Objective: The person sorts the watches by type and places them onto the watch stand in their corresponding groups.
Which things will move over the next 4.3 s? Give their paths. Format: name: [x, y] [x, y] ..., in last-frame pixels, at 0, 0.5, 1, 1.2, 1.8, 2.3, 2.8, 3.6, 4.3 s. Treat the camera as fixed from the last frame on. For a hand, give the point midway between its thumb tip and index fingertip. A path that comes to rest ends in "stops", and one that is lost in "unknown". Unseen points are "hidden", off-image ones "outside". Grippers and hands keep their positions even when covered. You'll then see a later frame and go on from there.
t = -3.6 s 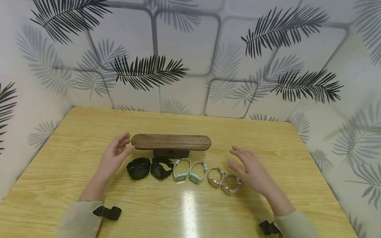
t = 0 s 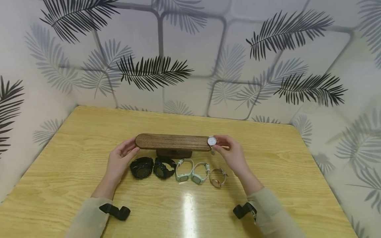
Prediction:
round watch with white face and pale strap: [212, 141] [212, 142] [210, 142] [210, 143] [210, 143] [206, 143] [194, 143] [179, 143] [178, 142]
right hand: [213, 140] [211, 142] [209, 142] [209, 142] [209, 142] [204, 142] [193, 142] [179, 141] [179, 141]

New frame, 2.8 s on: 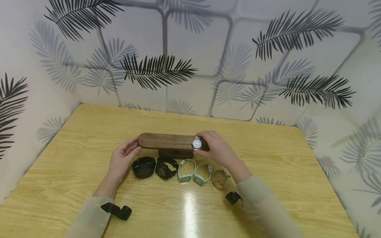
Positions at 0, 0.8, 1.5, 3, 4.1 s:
round watch with white face and pale strap: [197, 143] [182, 143] stops
small round rose-gold watch: [221, 179] [221, 179] [221, 179] [217, 176] [218, 143]
right hand: [196, 143] [182, 141] [182, 141] [214, 173] [216, 141]

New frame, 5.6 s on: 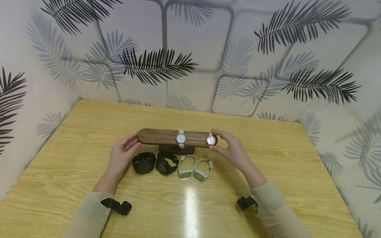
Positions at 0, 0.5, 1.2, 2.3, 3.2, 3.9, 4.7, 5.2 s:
small round rose-gold watch: [211, 140] [211, 140] [202, 140] [191, 139] stops
right hand: [210, 138] [209, 138] [200, 138] [188, 137] [187, 137] [188, 149] [186, 169] [188, 166]

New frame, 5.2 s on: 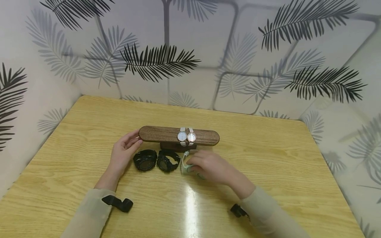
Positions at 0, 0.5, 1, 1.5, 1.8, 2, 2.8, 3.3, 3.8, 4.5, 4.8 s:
mint green square watch: [187, 164] [201, 161] [219, 152] [226, 139] [221, 135] [219, 135] [216, 135] [215, 136] [215, 138] stops
right hand: [190, 164] [201, 159] [218, 149] [224, 135] [221, 132] [220, 132] [217, 134] [216, 136] [212, 137] [211, 136] [208, 137]

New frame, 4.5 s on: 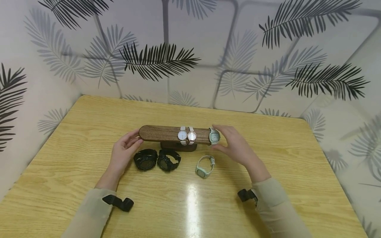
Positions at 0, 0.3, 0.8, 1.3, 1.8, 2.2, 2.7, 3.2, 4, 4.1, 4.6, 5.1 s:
mint green square watch: [214, 136] [213, 136] [203, 136] stops
mint green square watch: [205, 167] [205, 167] [205, 167] [205, 167] [205, 167] [205, 167] [202, 171] [203, 166] [224, 139] [223, 138] [218, 136] [215, 137]
right hand: [211, 135] [208, 136] [200, 135] [199, 135] [196, 146] [199, 167] [201, 168] [203, 163] [221, 139] [220, 137] [215, 134] [213, 136]

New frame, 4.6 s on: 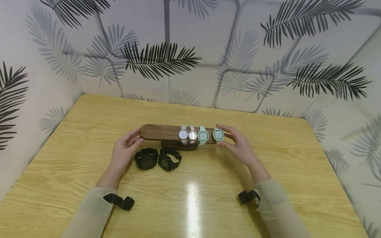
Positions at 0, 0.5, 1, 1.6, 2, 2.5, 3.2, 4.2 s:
right hand: [216, 134] [213, 136] [211, 135] [210, 136] [208, 135] [213, 134] stops

